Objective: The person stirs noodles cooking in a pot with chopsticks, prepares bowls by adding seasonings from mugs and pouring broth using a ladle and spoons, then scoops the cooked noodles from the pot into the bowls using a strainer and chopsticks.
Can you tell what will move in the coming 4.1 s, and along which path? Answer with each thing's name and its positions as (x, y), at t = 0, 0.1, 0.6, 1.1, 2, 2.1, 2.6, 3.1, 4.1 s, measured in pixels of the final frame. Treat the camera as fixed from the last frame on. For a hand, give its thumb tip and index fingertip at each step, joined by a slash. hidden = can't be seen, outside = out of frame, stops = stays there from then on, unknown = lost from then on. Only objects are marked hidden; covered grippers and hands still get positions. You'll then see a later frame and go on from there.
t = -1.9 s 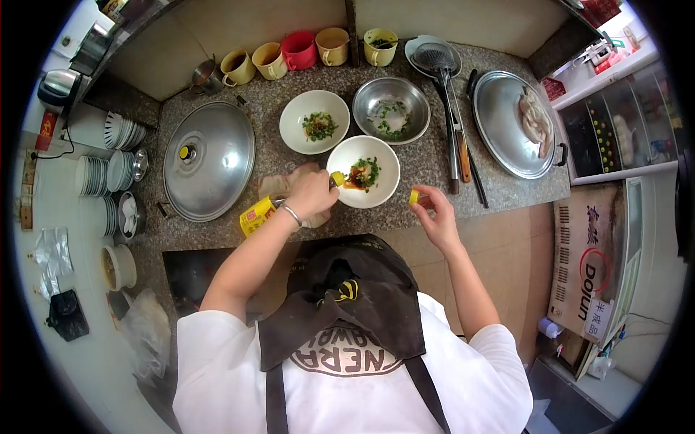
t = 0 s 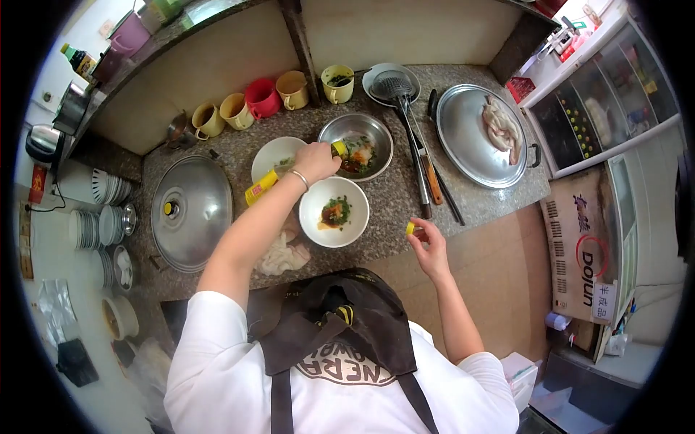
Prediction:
sauce bottle with yellow label: (271, 181) (271, 186) (263, 227) (201, 365) hidden hidden hidden hidden hidden
yellow bottle cap: (410, 228) (408, 225) (268, 193) (180, 345) hidden hidden hidden hidden hidden
long dark chopsticks: (448, 195) (448, 195) (448, 195) (448, 195) (448, 195) (448, 195) (448, 195) (448, 195) (501, 222)
left hand: (335, 160)/(324, 158) (334, 156)/(322, 155) (276, 218)/(273, 205) (202, 343)/(195, 337) (230, 395)/(230, 398) (230, 392)/(230, 395) (246, 386)/(250, 384) (267, 332)/(258, 330) (499, 142)/(497, 118)
right hand: (410, 236)/(414, 221) (409, 232)/(412, 217) (287, 199)/(266, 183) (185, 351)/(179, 339) (232, 380)/(232, 373) (241, 370)/(242, 362) (294, 348)/(302, 341) (449, 254)/(455, 248) (545, 250)/(545, 247)

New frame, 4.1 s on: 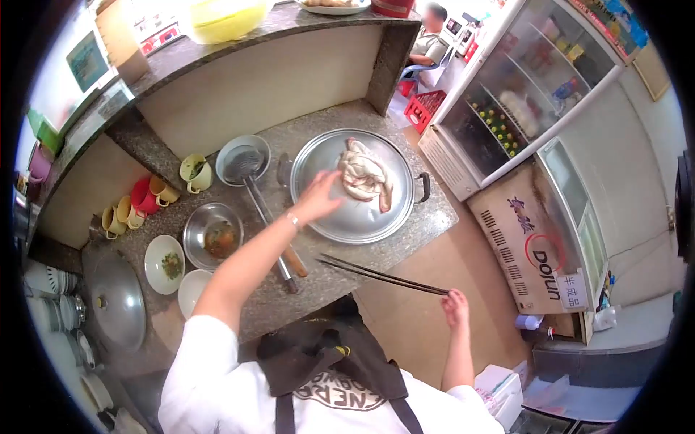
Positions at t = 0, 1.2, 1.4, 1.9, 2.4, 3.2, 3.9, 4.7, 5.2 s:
long dark chopsticks: (386, 277) (413, 221) (419, 213) (374, 196) (414, 215) (374, 186) (429, 201) (384, 264) (288, 233)
steel pot lid: (352, 187) (207, 204) (178, 237) (173, 251) (185, 242) (203, 232) (289, 197) (353, 187) (343, 192)
white cloth with red trim: (365, 174) (187, 188) (158, 226) (153, 243) (168, 233) (186, 219) (296, 177) (371, 173) (359, 179)
left hand: (341, 202)/(337, 173) (174, 188)/(161, 165) (146, 229)/(130, 209) (142, 246)/(126, 228) (156, 234)/(142, 214) (177, 220)/(163, 199) (289, 176)/(282, 152) (367, 181)/(361, 154) (241, 377)/(227, 367)
right hand: (452, 292)/(453, 289) (437, 213)/(430, 215) (438, 214)/(430, 214) (383, 198)/(381, 195) (414, 211)/(411, 211) (389, 187)/(386, 186) (458, 203)/(453, 202) (428, 267)/(418, 266) (282, 287)/(282, 262)

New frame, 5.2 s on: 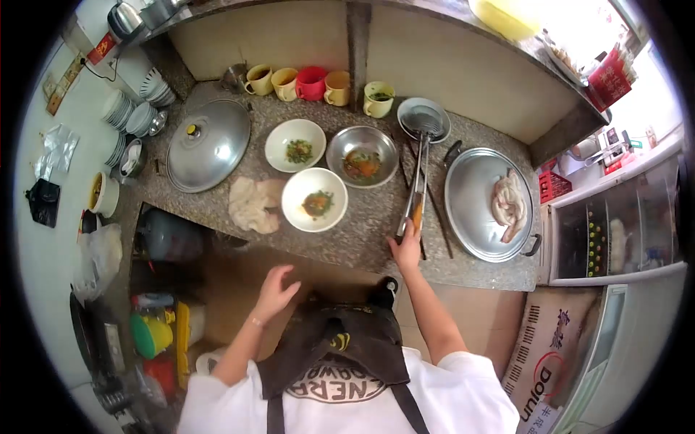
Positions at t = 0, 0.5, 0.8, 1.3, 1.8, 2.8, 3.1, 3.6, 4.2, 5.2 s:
long-handled black ladle: (417, 179) (400, 161) (401, 166) (296, 178) (155, 144) (160, 164) (150, 149) (166, 145) (210, 165) (225, 142)
large steel lid with yellow knob: (207, 144) (207, 144) (207, 144) (198, 142) (120, 154) (106, 195) (108, 190) (123, 175) (139, 168) (132, 173)
left hand: (300, 285)/(292, 268) (200, 250)/(194, 240) (187, 169)/(181, 158) (190, 127)/(190, 118) (103, 142)/(103, 135) (87, 188)/(86, 181) (90, 183)/(89, 176) (104, 165)/(104, 156) (121, 158)/(123, 150) (114, 163)/(116, 156)
right hand: (394, 238)/(412, 219) (409, 216)/(419, 212) (406, 238)/(414, 231) (299, 263)/(314, 257) (208, 199)/(215, 197) (208, 177)/(213, 178) (203, 177)/(209, 175) (211, 201)/(220, 194) (245, 241)/(261, 236) (254, 243)/(258, 226)

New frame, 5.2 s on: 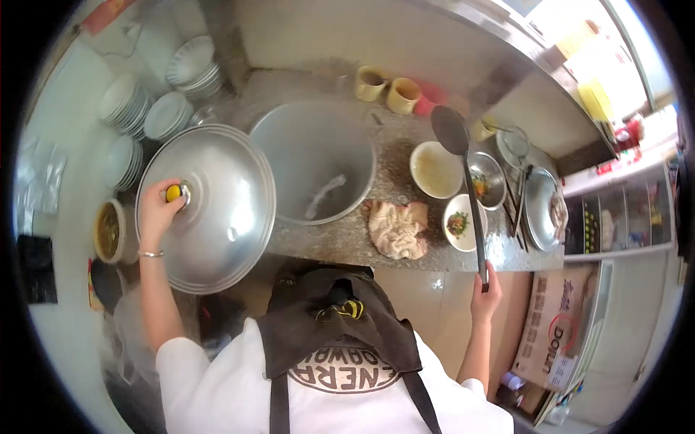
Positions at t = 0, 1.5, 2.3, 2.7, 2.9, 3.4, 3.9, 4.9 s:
long-handled black ladle: (469, 190) (367, 174) (497, 223) (516, 229) (525, 226) (440, 169) (332, 179) (401, 185)
large steel lid with yellow knob: (206, 208) (187, 229) (262, 186) (261, 185) (254, 187) (207, 217) (177, 263) (256, 197)
left hand: (180, 200)/(177, 186) (169, 222)/(166, 207) (231, 172)/(232, 155) (232, 172)/(232, 156) (223, 175)/(223, 158) (186, 206)/(183, 191) (169, 256)/(164, 241) (244, 181)/(245, 165)
right hand: (477, 277)/(487, 262) (415, 231)/(408, 221) (501, 275)/(501, 269) (512, 280)/(514, 274) (512, 284)/(519, 277) (459, 259)/(468, 244) (336, 194)/(339, 184) (445, 259)/(440, 247)

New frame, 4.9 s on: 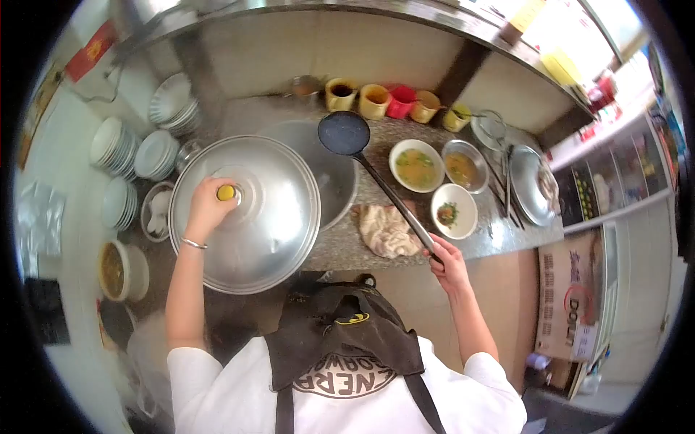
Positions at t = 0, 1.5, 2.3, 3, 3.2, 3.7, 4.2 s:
long-handled black ladle: (382, 184) (506, 242) (507, 176) (512, 212) stops
large steel lid with yellow knob: (245, 214) (295, 177) (288, 170) stops
left hand: (234, 202)/(232, 187) (290, 168)/(286, 151) (399, 235)/(395, 222) (463, 284)/(459, 282) (455, 280)/(447, 279) (482, 269)/(473, 267) (552, 317)/(548, 315)
right hand: (435, 246)/(428, 235) (526, 317)/(533, 302) (506, 221)/(511, 211) (504, 241)/(504, 242) (490, 235)/(489, 234) (519, 281)/(524, 278) (539, 367)/(539, 370)

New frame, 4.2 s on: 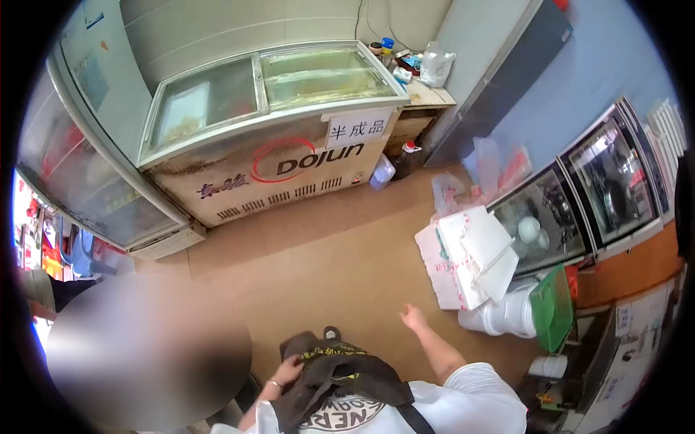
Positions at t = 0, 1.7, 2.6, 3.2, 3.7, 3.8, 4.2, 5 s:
translucent plastic jug: (381, 173) hidden (393, 395) outside outside hidden hidden hidden

